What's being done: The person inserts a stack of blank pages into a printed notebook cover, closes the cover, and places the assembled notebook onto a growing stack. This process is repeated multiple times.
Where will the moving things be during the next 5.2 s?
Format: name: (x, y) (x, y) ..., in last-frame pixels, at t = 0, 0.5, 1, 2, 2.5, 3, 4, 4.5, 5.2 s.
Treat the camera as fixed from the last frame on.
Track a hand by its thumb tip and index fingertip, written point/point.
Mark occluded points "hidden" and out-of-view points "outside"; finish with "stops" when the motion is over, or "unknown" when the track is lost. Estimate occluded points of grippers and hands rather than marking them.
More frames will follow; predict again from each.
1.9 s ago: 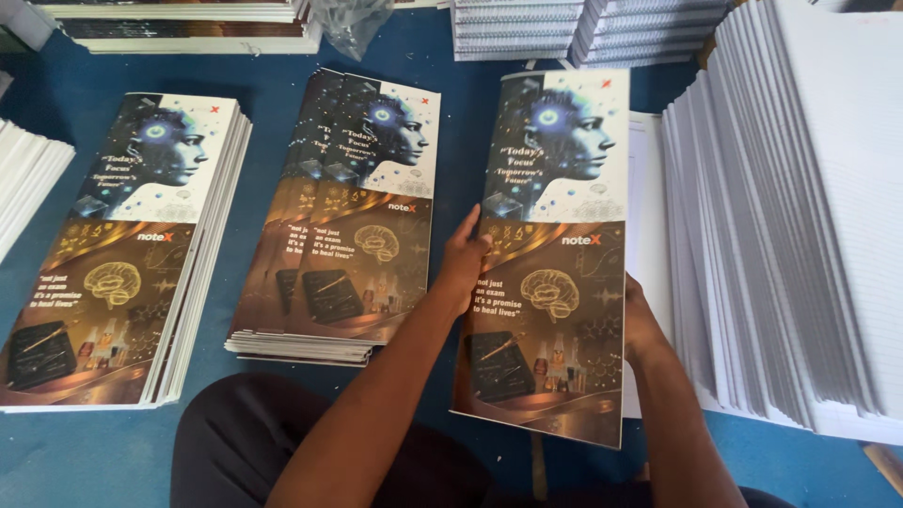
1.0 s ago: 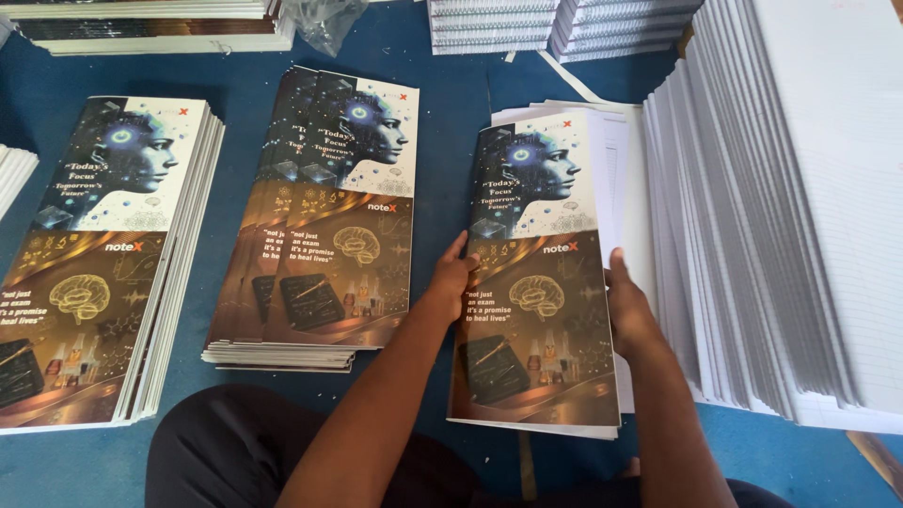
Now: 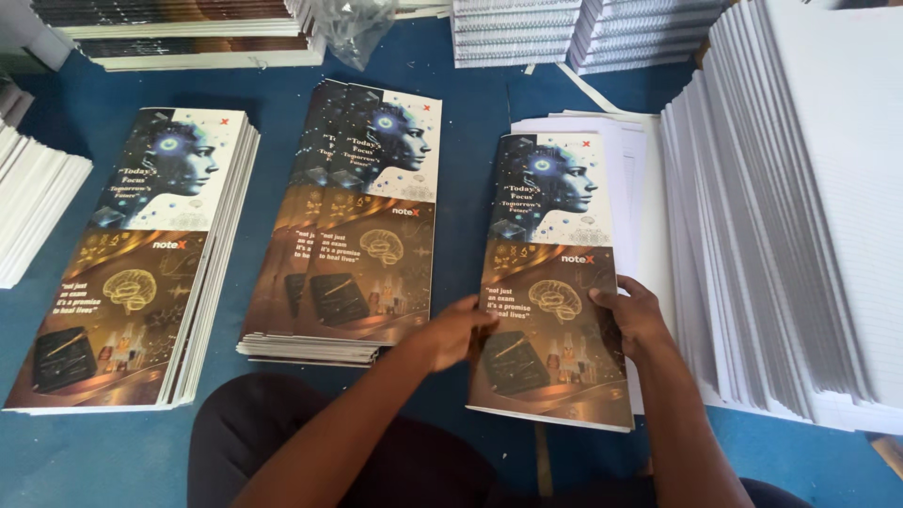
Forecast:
noteX notebook with printed cover: (550, 270) (533, 266) (533, 244) (203, 180) (170, 231) (179, 240) (182, 241) (173, 243) (148, 241)
left hand: (496, 314)/(498, 304) (476, 331)/(478, 305) (464, 289)/(466, 279) (63, 245)/(78, 220) (54, 316)/(52, 274) (58, 316)/(60, 297) (73, 307)/(69, 308) (64, 313)/(55, 282) (172, 222)/(158, 211)
right hand: (593, 291)/(600, 280) (572, 314)/(576, 317) (566, 291)/(572, 278) (211, 239)/(217, 220) (167, 288)/(172, 264) (184, 294)/(199, 274) (167, 295)/(230, 250) (161, 304)/(230, 250) (324, 213)/(357, 191)

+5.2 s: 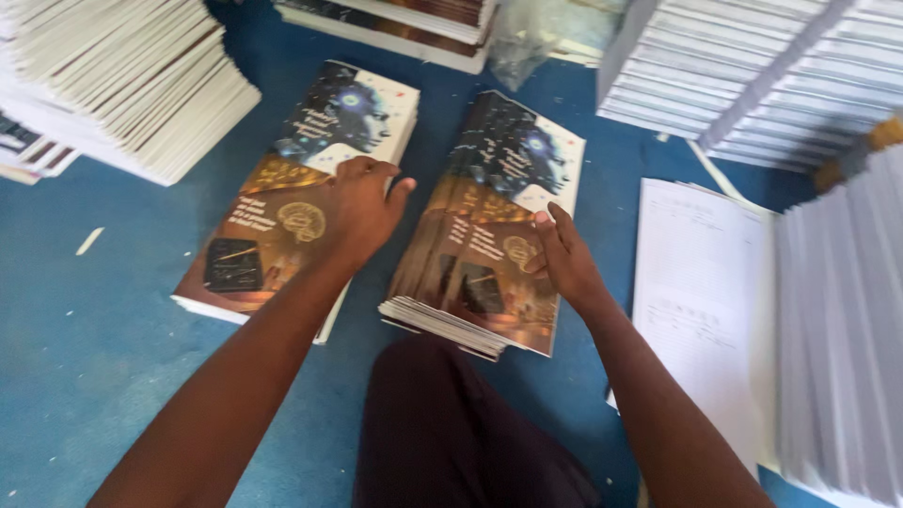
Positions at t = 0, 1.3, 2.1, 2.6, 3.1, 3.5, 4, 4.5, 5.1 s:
folded white index sheet: (697, 310) (697, 310) (697, 310) (703, 318) (690, 304) (664, 299) (656, 296) (645, 295) (666, 303)
left hand: (410, 185)/(396, 171) (643, 405)/(653, 370) (641, 407)/(650, 367) (638, 406)/(649, 369) (670, 326)/(647, 325) (605, 309)/(603, 300) (568, 285)/(559, 267) (553, 297)/(546, 276) (615, 301)/(609, 280)
right hand: (543, 218)/(552, 207) (686, 427)/(738, 444) (690, 419)/(748, 413) (700, 412)/(741, 372) (667, 397)/(696, 342) (676, 379)/(701, 356) (659, 404)/(685, 376) (661, 406)/(689, 380) (735, 384)/(751, 365)

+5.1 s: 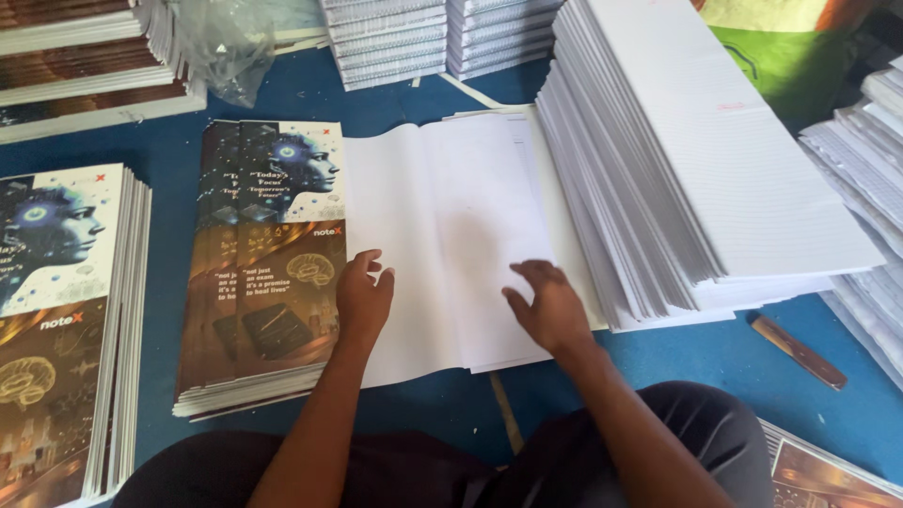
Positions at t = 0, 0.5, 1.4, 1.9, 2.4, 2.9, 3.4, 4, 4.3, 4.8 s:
folded white index sheet: (440, 247) (440, 247) (440, 247) (440, 247) (440, 247) (441, 245) (432, 244) (406, 252) (429, 239) (459, 237)
bundle of lined pages: (722, 130) (722, 130) (709, 135) (683, 139) (698, 137) (664, 116) (526, 172) (483, 220) (490, 224) (513, 232)
left hand: (391, 272)/(379, 254) (411, 284)/(386, 257) (417, 290)/(394, 260) (415, 291)/(392, 262) (403, 295)/(378, 273) (384, 324)/(333, 297) (360, 310)/(334, 294) (372, 286)/(384, 249) (403, 260)/(414, 259) (439, 303)/(430, 279)
right hand: (507, 292)/(514, 267) (653, 199)/(671, 154) (632, 202)/(657, 188) (699, 177)/(764, 188) (738, 166)/(746, 182) (713, 138)/(723, 112) (557, 200)/(557, 174) (510, 245)/(515, 220) (499, 247)/(500, 228) (498, 254)/(496, 234)

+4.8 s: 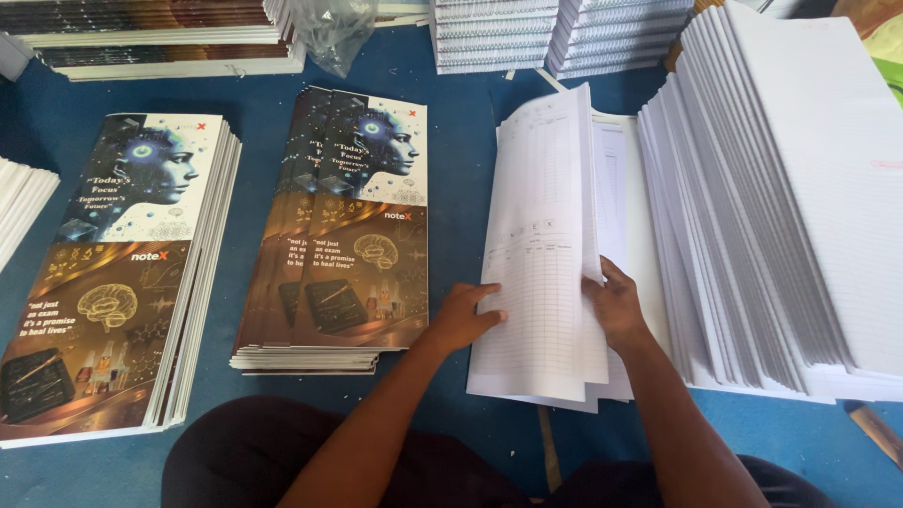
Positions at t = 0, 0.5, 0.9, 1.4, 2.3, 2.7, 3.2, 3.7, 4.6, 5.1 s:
folded white index sheet: (536, 251) (528, 258) (518, 253) (512, 243) (511, 238) (509, 237) (509, 237) (508, 238) (505, 238) (503, 232)
bundle of lined pages: (593, 254) (592, 264) (586, 260) (582, 256) (580, 249) (580, 247) (581, 249) (581, 250) (578, 249) (509, 238)
left hand: (503, 316)/(496, 288) (482, 286)/(465, 266) (466, 264)/(466, 246) (457, 254)/(453, 233) (452, 250)/(447, 227) (453, 249)/(447, 226) (452, 248)/(447, 226) (452, 250)/(446, 226) (463, 245)/(474, 243) (461, 229)/(473, 225)
right hand: (577, 278)/(576, 255) (572, 281)/(577, 262) (564, 283)/(572, 261) (561, 284)/(564, 259) (560, 289)/(562, 259) (559, 288)/(562, 259) (559, 289)/(561, 259) (558, 291)/(562, 260) (553, 287)/(554, 261) (592, 261)/(553, 279)

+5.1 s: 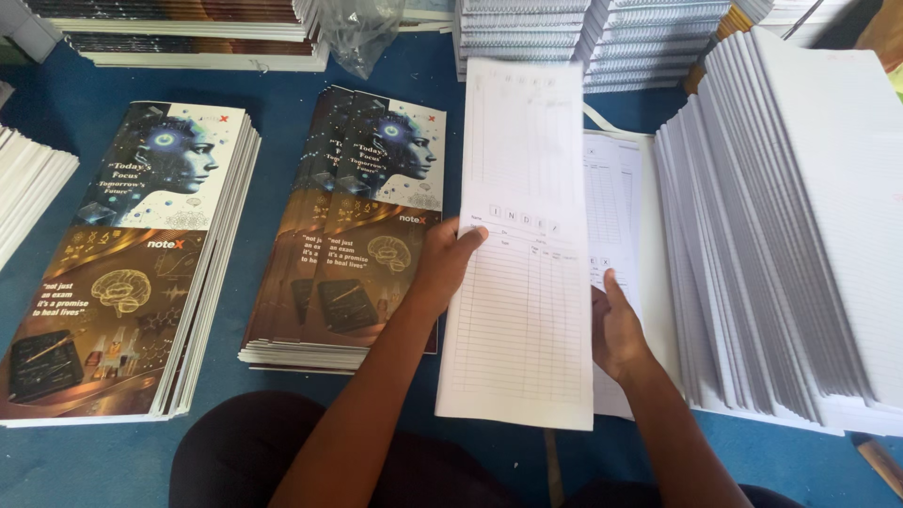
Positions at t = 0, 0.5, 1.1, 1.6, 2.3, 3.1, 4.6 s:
folded white index sheet: (522, 237) (528, 261) (544, 261) (521, 276) (518, 290) (571, 275) (583, 270)
bundle of lined pages: (528, 243) (532, 265) (548, 265) (525, 280) (522, 292) (575, 278) (587, 273)
printed noteX cover: (382, 217) (382, 217) (382, 217) (382, 217) (382, 217) (382, 220) (422, 209)
left hand: (482, 231)/(493, 228) (495, 238)/(505, 233) (500, 242)/(509, 236) (476, 258)/(484, 255) (475, 282)/(480, 282) (450, 304)/(403, 259) (464, 298)/(439, 241)
right hand: (610, 271)/(567, 287) (603, 273)/(561, 287) (569, 305)/(557, 332) (567, 300)/(554, 316) (550, 307)/(556, 299) (607, 299)/(614, 291) (623, 293)/(634, 281)

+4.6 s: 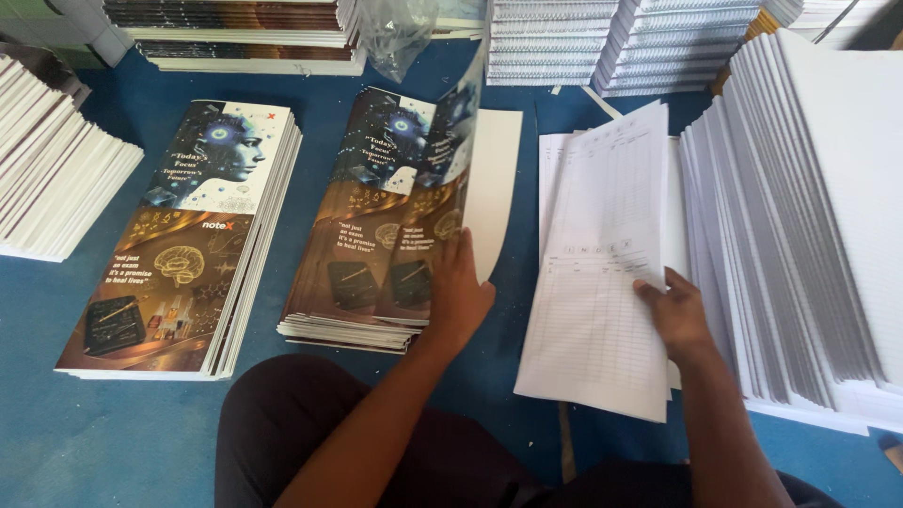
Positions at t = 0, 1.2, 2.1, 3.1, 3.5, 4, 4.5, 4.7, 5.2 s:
folded white index sheet: (600, 262) (624, 252) hidden hidden hidden hidden hidden hidden hidden
bundle of lined pages: (604, 265) (628, 255) hidden hidden hidden hidden hidden hidden hidden
printed noteX cover: (449, 198) (507, 227) (567, 255) (573, 233) stops
left hand: (485, 284)/(463, 229) (524, 307)/(540, 262) (609, 341)/(607, 308) (504, 247)/(498, 222) (501, 243)/(496, 218) (500, 243)/(495, 218) (500, 244)/(497, 218) (501, 243)/(497, 218) (508, 251)/(497, 222)
right hand: (638, 284)/(651, 275) (661, 272)/(663, 260) (611, 290)/(610, 270) (618, 285)/(617, 271) (620, 286)/(618, 278) (618, 288)/(615, 278) (616, 289)/(611, 280) (612, 291)/(610, 279) (623, 284)/(613, 279)

